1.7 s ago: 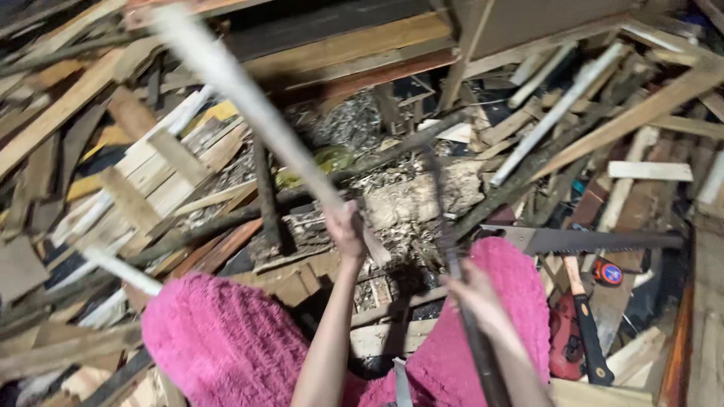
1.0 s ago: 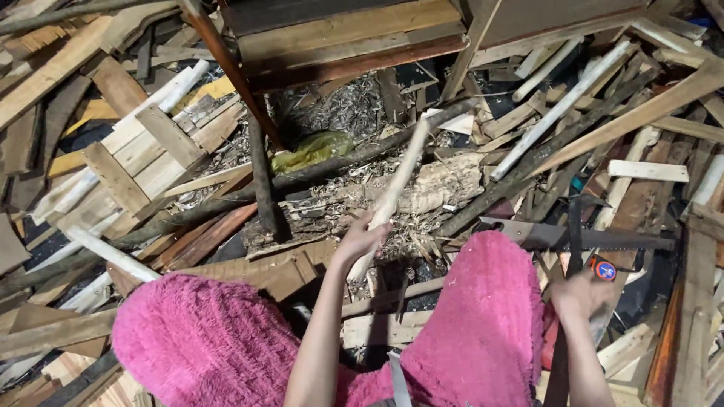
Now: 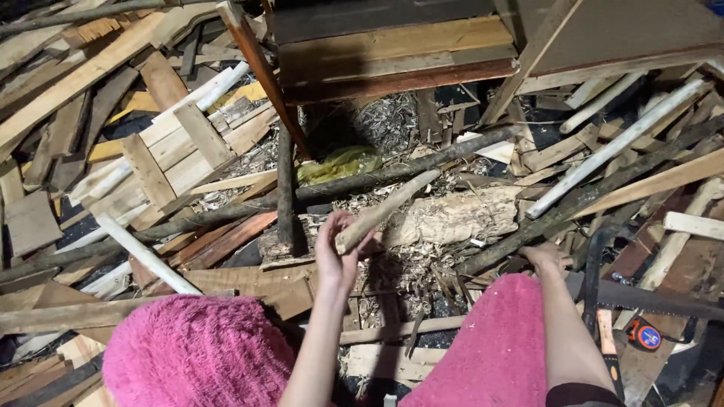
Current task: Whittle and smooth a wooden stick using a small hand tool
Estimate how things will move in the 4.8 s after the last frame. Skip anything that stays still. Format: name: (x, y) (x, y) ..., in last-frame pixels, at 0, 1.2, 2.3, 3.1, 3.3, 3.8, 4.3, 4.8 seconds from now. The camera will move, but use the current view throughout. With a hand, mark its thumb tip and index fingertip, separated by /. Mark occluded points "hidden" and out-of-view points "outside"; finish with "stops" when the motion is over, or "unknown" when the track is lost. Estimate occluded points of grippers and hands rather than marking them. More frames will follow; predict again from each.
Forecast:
pale debarked wooden stick: (385, 210) (354, 219) (287, 228) (291, 233) (300, 233) (283, 207) stops
small reddish-brown sandpaper piece: hidden (490, 191) (411, 219) (399, 221) (389, 219) (376, 200) (368, 199) (408, 203)
left hand: (334, 213)/(344, 209) (321, 163)/(313, 181) (225, 216)/(227, 233) (222, 231)/(226, 246) (233, 239)/(232, 248) (196, 185)/(178, 196) (189, 170)/(191, 186) (226, 183)/(230, 199)
right hand: (521, 251)/(547, 248) (496, 204)/(494, 193) (396, 234)/(404, 206) (394, 229)/(397, 200) (391, 240)/(393, 214) (382, 230)/(380, 198) (375, 227)/(367, 201) (404, 215)/(401, 199)

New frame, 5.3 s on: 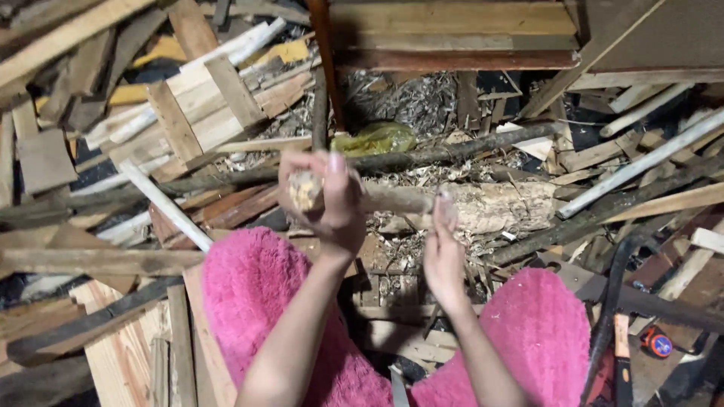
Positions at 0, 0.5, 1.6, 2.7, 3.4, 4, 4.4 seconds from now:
pale debarked wooden stick: (371, 197) (359, 194) (372, 212) (376, 203) (372, 197) (384, 203) (372, 200)
small reddish-brown sandpaper piece: (440, 203) (434, 207) (432, 211) (464, 207) (438, 198) (448, 199) (436, 198)
left hand: (339, 155)/(331, 174) (338, 154)/(327, 173) (305, 188)/(290, 197) (327, 161)/(314, 170) (314, 163)/(313, 174) (347, 184)/(334, 192) (320, 171)/(318, 182)
right hand: (436, 234)/(438, 201) (434, 233)/(433, 202) (428, 236)/(437, 201) (455, 232)/(463, 197) (437, 235)/(441, 194) (452, 217)/(448, 193) (443, 216)/(439, 196)

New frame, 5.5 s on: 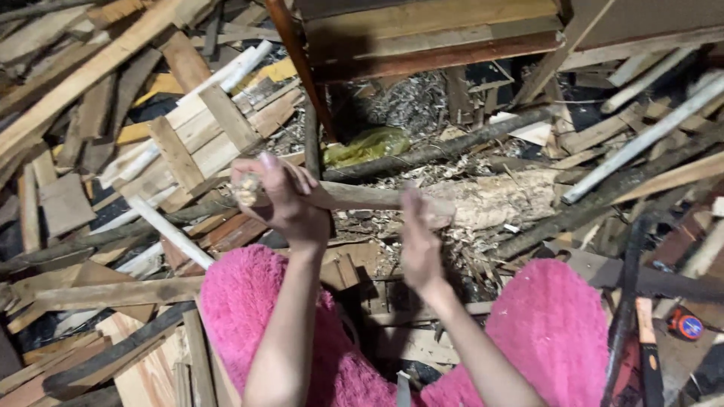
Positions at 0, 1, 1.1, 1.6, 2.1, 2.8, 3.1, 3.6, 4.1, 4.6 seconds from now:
pale debarked wooden stick: (342, 197) (360, 201) (362, 202) (351, 198) (344, 204) (353, 212) (349, 206) (340, 197) (349, 204) (331, 196)
small reddish-brown sandpaper piece: (409, 197) (454, 209) (442, 208) (414, 199) (432, 201) (419, 201) (408, 199) (451, 204) (417, 198) (445, 207)
left hand: (264, 157)/(274, 175) (289, 175)/(306, 189) (294, 176)/(313, 191) (291, 169)/(319, 190) (284, 172)/(308, 189) (302, 186)/(311, 195) (295, 182)/(307, 191) (292, 156)/(298, 164) (293, 167)/(312, 193) (260, 158)/(276, 177)
right hand: (406, 218)/(409, 189) (443, 219)/(447, 199) (431, 219)/(434, 192) (415, 220)/(416, 193) (435, 207)/(431, 185) (428, 216)/(422, 191) (410, 223)/(408, 197) (450, 215)/(451, 199) (419, 220)/(421, 194) (437, 210)/(440, 187)

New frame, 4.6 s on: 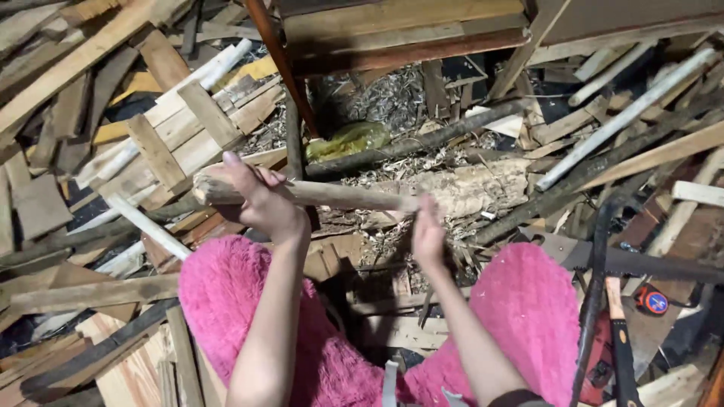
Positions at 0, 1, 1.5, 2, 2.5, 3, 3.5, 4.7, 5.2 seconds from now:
pale debarked wooden stick: (308, 193) (324, 204) (331, 201) (336, 202) (322, 201) (334, 204) (334, 208) (347, 217) (359, 221)
small reddish-brown sandpaper piece: (424, 203) (423, 208) (402, 202) (396, 201) (428, 198) (414, 197) (421, 205) (414, 200) (426, 196)
left hand: (235, 157)/(251, 176) (269, 167)/(295, 195) (298, 161)/(291, 175) (308, 168)/(301, 180) (283, 165)/(291, 168) (292, 165)/(300, 182) (295, 176)/(302, 197) (326, 217)/(319, 226) (334, 224)/(332, 230)
right hand: (417, 207)/(418, 185) (415, 218)/(416, 202) (409, 221)/(405, 198) (402, 224)/(398, 202) (432, 215)/(426, 198) (419, 217)/(412, 194) (420, 216)/(417, 197) (417, 216)/(406, 213) (431, 204)/(418, 212)

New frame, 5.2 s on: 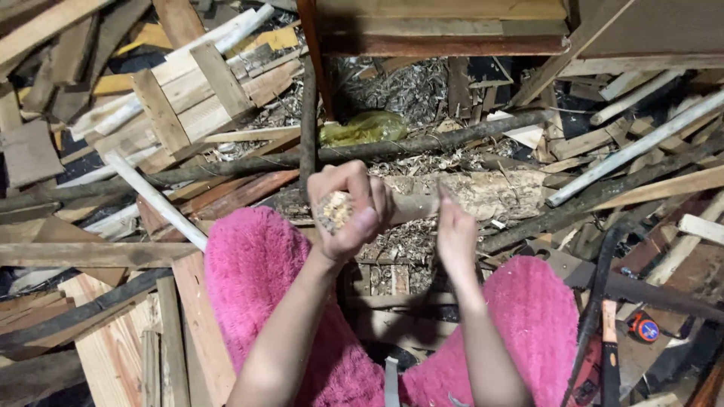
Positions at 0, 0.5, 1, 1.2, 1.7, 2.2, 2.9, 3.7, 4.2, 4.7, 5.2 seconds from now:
pale debarked wooden stick: (395, 208) (401, 209) (387, 203) (382, 196) (387, 198) (377, 200) (406, 165) (453, 171) (338, 170) (366, 183) (366, 210)
small reddish-brown sandpaper piece: (441, 192) (453, 195) (445, 201) (424, 216) (452, 186) (442, 194) (565, 229) (679, 297) (432, 207) (433, 197) (434, 192)
left hand: (370, 208)/(363, 214) (381, 216)/(373, 220) (368, 192)/(356, 203) (362, 185)/(355, 198) (375, 188)/(367, 195) (345, 182)/(343, 194) (197, 113)/(213, 131) (238, 126)/(237, 133) (272, 98)/(239, 110) (352, 135)/(334, 141) (310, 184)/(370, 161)
right hand: (446, 200)/(431, 207) (448, 206)/(444, 194) (444, 212)/(440, 204) (433, 221)/(426, 216) (453, 199)/(444, 196) (442, 205)/(442, 187) (582, 222)/(571, 208) (671, 288)/(656, 303) (450, 207)/(444, 203) (440, 207)/(433, 196) (427, 211)/(427, 184)

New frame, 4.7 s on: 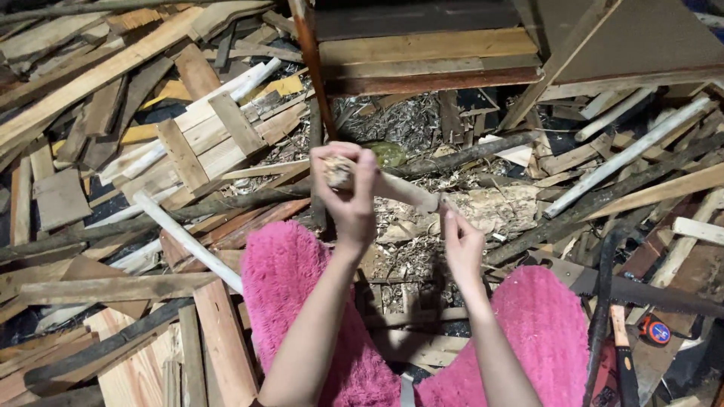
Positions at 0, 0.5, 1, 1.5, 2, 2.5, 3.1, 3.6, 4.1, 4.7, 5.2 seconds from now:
pale debarked wooden stick: (385, 185) (387, 202) (431, 229) (442, 236) (448, 238) (450, 243) (450, 247) (436, 230) (437, 235) (437, 235) (444, 239)
small reddish-brown sandpaper piece: (443, 207) (444, 203) (436, 220) (442, 222) (442, 225) (451, 218) (446, 226) (437, 228) (434, 228) (425, 233) (445, 220)
left hand: (370, 147)/(356, 154) (341, 182)/(387, 163) (398, 218)/(395, 163) (396, 235)/(387, 208) (407, 250)/(393, 236) (405, 255)/(392, 247) (412, 259)/(401, 253) (408, 237)/(394, 236) (404, 243)/(394, 240) (398, 239)/(385, 237) (411, 246)/(399, 248)
right hand: (450, 215)/(444, 207) (439, 220)/(437, 196) (432, 241)/(431, 212) (439, 250)/(440, 234) (443, 262)/(443, 224) (455, 252)/(451, 216) (448, 255)/(445, 225) (439, 260)/(440, 222) (443, 262)/(438, 230) (433, 271)/(431, 233) (451, 251)/(445, 220)

